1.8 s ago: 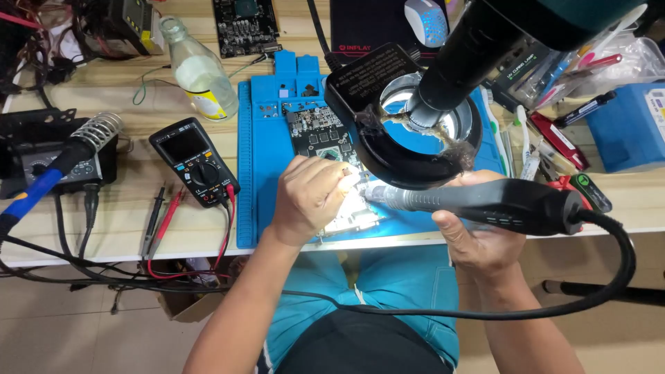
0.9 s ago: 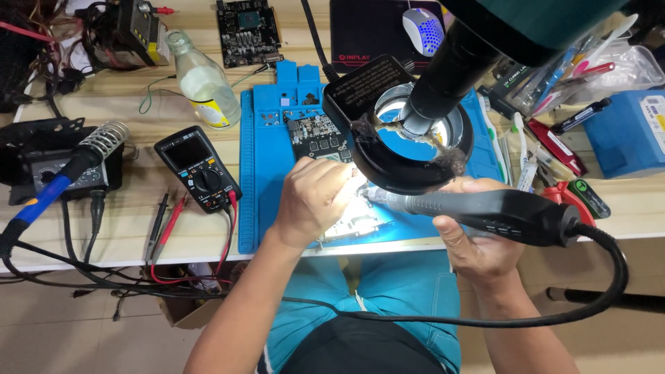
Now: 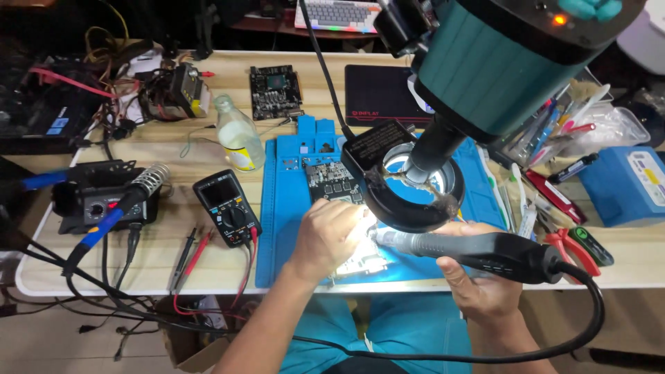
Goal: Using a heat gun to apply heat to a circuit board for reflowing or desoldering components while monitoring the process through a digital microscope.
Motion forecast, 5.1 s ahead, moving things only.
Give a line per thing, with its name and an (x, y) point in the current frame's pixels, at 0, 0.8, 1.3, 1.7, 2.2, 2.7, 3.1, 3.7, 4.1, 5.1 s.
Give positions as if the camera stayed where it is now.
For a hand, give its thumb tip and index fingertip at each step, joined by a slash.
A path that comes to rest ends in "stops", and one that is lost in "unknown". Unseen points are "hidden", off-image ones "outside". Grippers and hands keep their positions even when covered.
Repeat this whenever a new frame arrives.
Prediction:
right hand: (442, 260)/(460, 230) (443, 260)/(461, 232) (428, 250)/(450, 224) (428, 250)/(448, 223) (427, 251)/(435, 227) (444, 257)/(439, 233) (444, 257)/(440, 233) (446, 256)/(442, 233) (447, 255)/(440, 233) (441, 252)/(461, 227)

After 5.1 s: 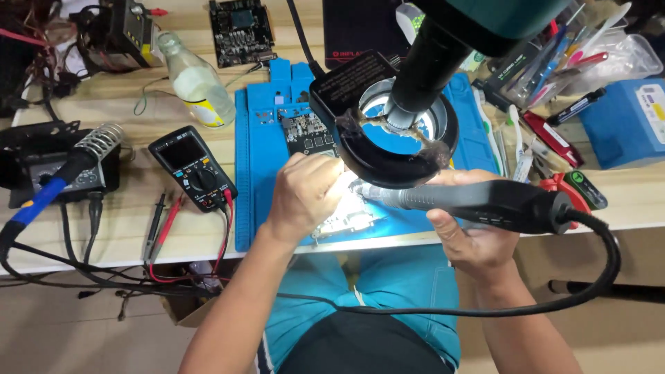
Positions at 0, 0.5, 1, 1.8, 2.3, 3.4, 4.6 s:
black and grey hot air gun: (468, 201) (462, 200) (459, 199) (455, 206) (458, 206) stops
left hand: (337, 173)/(332, 191) (336, 172)/(332, 189) (337, 171)/(331, 189) (324, 179)/(317, 195) (328, 176)/(318, 196) (329, 178)/(325, 193) (327, 177)/(318, 196)
right hand: (427, 208)/(450, 180) (427, 205)/(450, 179) (423, 208)/(446, 180) (426, 215)/(422, 192) (428, 219)/(446, 188) (431, 215)/(423, 190) (434, 219)/(451, 185)

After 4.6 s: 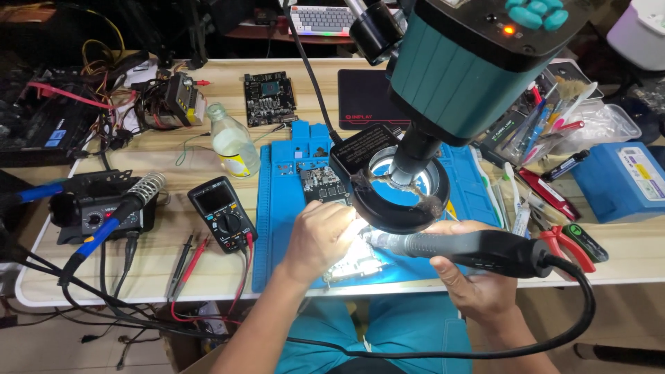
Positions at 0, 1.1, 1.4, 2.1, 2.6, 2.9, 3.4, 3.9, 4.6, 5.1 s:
left hand: (341, 222)/(333, 239) (351, 218)/(350, 228) (348, 219)/(348, 230) (350, 219)/(348, 230) (350, 219)/(347, 231) (351, 221)/(345, 234) (344, 220)/(333, 237) (349, 218)/(336, 237) stops
right hand: (437, 261)/(451, 231) (427, 256)/(447, 228) (423, 253)/(445, 226) (428, 255)/(449, 229) (424, 255)/(445, 229) (413, 258)/(434, 229) (430, 260)/(436, 236) (432, 260)/(445, 230) stops

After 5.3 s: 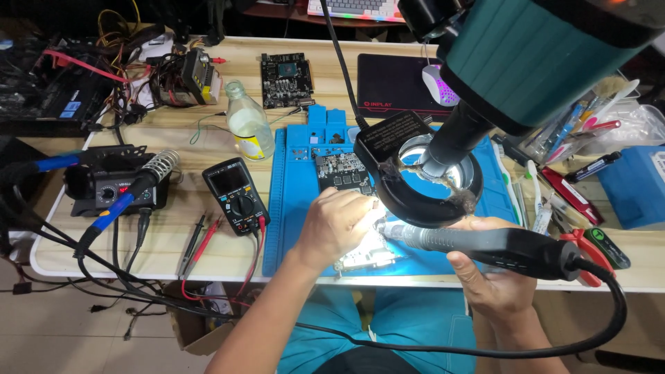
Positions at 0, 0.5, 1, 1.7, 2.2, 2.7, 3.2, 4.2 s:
left hand: (367, 205)/(352, 225) (369, 204)/(353, 226) (369, 211)/(367, 217) (364, 208)/(366, 218) (368, 208)/(365, 216) (368, 209)/(364, 218) (368, 209)/(364, 219) (367, 207)/(356, 223)
right hand: (453, 254)/(468, 227) (450, 255)/(466, 227) (438, 249)/(464, 223) (450, 248)/(473, 224) (453, 246)/(476, 223) (454, 245)/(477, 222) (451, 246)/(476, 223) (454, 252)/(476, 225)

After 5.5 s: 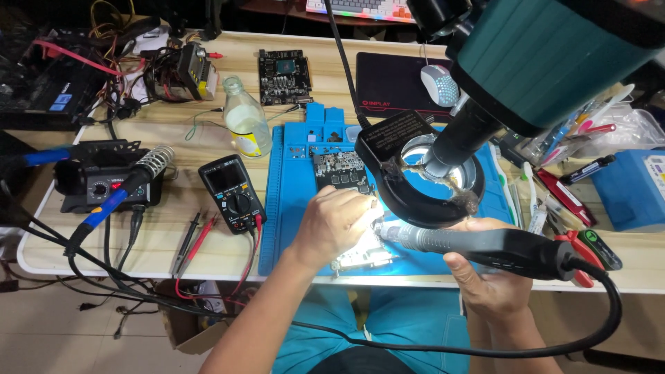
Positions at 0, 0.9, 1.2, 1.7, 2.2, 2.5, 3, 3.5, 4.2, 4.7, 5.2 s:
left hand: (362, 206)/(350, 224) (364, 206)/(350, 225) (367, 205)/(351, 225) (365, 207)/(353, 224) (367, 207)/(353, 224) (365, 207)/(351, 224) (364, 207)/(349, 225) (366, 207)/(354, 224) (366, 207)/(356, 223) (366, 210)/(367, 213) (367, 208)/(366, 218)

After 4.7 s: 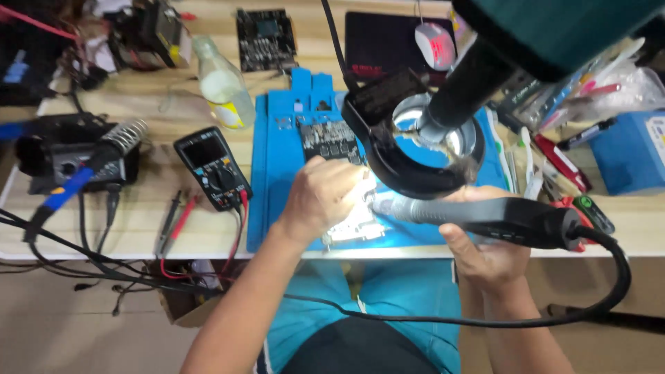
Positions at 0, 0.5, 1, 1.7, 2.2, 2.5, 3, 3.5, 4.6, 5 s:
left hand: (356, 183)/(357, 186) (356, 181)/(356, 191) (357, 182)/(357, 189) (353, 181)/(338, 198) stops

